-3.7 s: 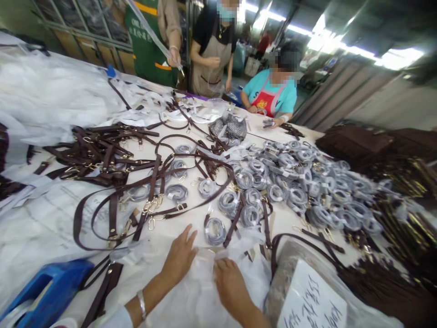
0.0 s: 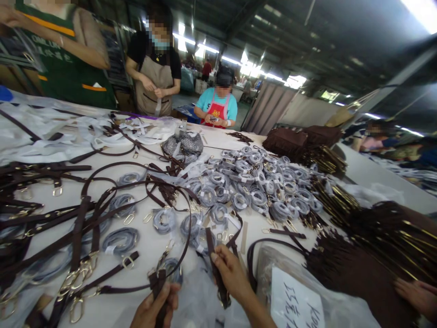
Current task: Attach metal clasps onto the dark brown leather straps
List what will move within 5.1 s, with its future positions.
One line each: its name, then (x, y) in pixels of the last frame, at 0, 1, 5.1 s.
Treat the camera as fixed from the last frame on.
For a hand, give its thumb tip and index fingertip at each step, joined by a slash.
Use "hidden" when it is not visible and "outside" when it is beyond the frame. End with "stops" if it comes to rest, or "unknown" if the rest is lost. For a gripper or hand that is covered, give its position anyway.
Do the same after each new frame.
bunch of short brown straps with clasps: (160, 290) (178, 302) outside
left hand: (172, 282)/(178, 287) (190, 279)/(195, 282) outside
right hand: (214, 256)/(213, 264) (196, 301)/(194, 293) unknown

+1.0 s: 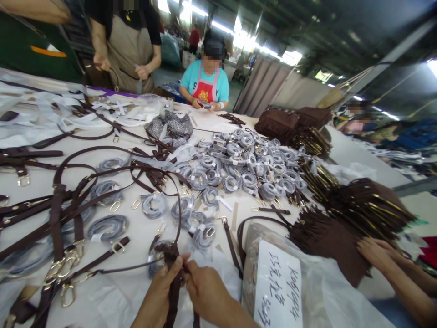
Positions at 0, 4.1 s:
bunch of short brown straps with clasps: (172, 278) outside
left hand: (183, 258)/(188, 259) outside/(112, 305)

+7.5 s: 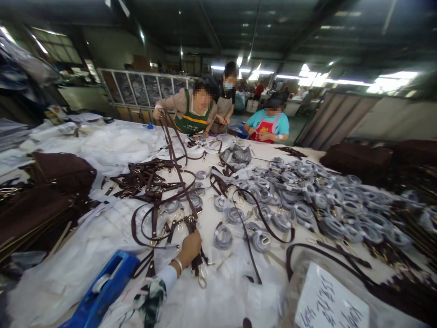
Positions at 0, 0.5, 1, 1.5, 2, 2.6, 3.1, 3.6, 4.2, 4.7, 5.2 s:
long dark brown leather strap: hidden hidden (263, 323) outside outside outside outside outside outside outside outside
short brown strap with metal buckle: hidden hidden (225, 277) outside outside outside outside outside outside outside outside
bunch of short brown straps with clasps: (195, 248) (195, 249) (195, 236) stops
left hand: (204, 239)/(201, 234) (202, 225)/(199, 222) (226, 268)/(233, 280) outside outside outside outside outside outside outside unknown

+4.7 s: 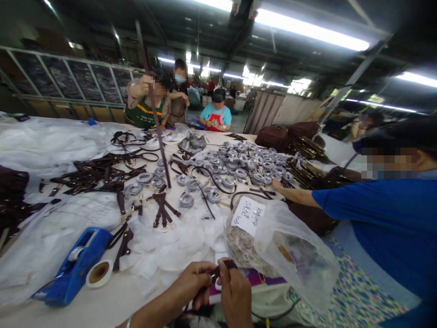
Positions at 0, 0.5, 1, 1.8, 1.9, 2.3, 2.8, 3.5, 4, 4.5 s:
long dark brown leather strap: (225, 266) (207, 261) (188, 262) (197, 266) (198, 266) (196, 271) (199, 261) (195, 266) (195, 258) (194, 260)
short brown strap with metal buckle: (210, 275) (203, 273) (195, 273) (183, 268) (184, 268) (188, 272) (185, 263) (174, 276) (177, 271) (173, 263)
left hand: (213, 282)/(220, 283) (212, 271)/(217, 270) (202, 288)/(208, 271) (195, 277)/(195, 267) (196, 276)/(196, 267) (196, 283)/(199, 274) (194, 269)/(196, 260) (185, 261)/(181, 265) (176, 286)/(181, 272) (178, 268)/(181, 265)
right hand: (224, 265)/(217, 267) (227, 263)/(214, 257) (212, 271)/(206, 261) (209, 258)/(217, 268) (210, 258)/(217, 269) (201, 263)/(209, 275) (199, 269)/(196, 250) (205, 275)/(201, 256) (209, 256)/(201, 248) (215, 264)/(207, 258)

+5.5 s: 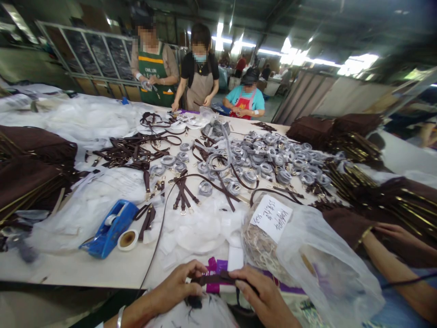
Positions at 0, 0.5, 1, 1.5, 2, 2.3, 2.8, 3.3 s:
long dark brown leather strap: (218, 279) (217, 279) (215, 286) (216, 302) (207, 309) (208, 314) (202, 307) (195, 303)
short brown strap with metal buckle: (198, 281) (198, 276) (203, 281) (196, 299) (196, 305) (196, 309) (190, 302) hidden
left hand: (203, 293)/(207, 277) (206, 285)/(209, 279) (210, 292)/(214, 289) (205, 319)/(205, 300) (207, 324)/(206, 304) outside/(207, 309) (205, 320)/(201, 306) (200, 318)/(201, 301)
right hand: (239, 284)/(230, 280) (239, 291)/(228, 286) (232, 297)/(220, 291) (226, 316)/(216, 302) (216, 309)/(218, 322) (217, 315)/(222, 324) (210, 308)/(213, 315) (201, 301)/(206, 309)

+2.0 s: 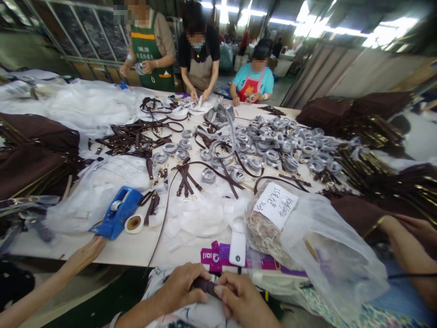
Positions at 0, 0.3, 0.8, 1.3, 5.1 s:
long dark brown leather strap: (208, 287) (210, 292) (204, 286) (197, 282) (199, 153)
left hand: (208, 300)/(208, 282) (213, 306)/(209, 288) (206, 297)/(203, 284) (202, 295)/(203, 280) (185, 173)/(186, 175)
right hand: (217, 288)/(219, 299) (218, 293)/(222, 301) (211, 287)/(215, 293) (203, 281)/(207, 287) (232, 164)/(233, 165)

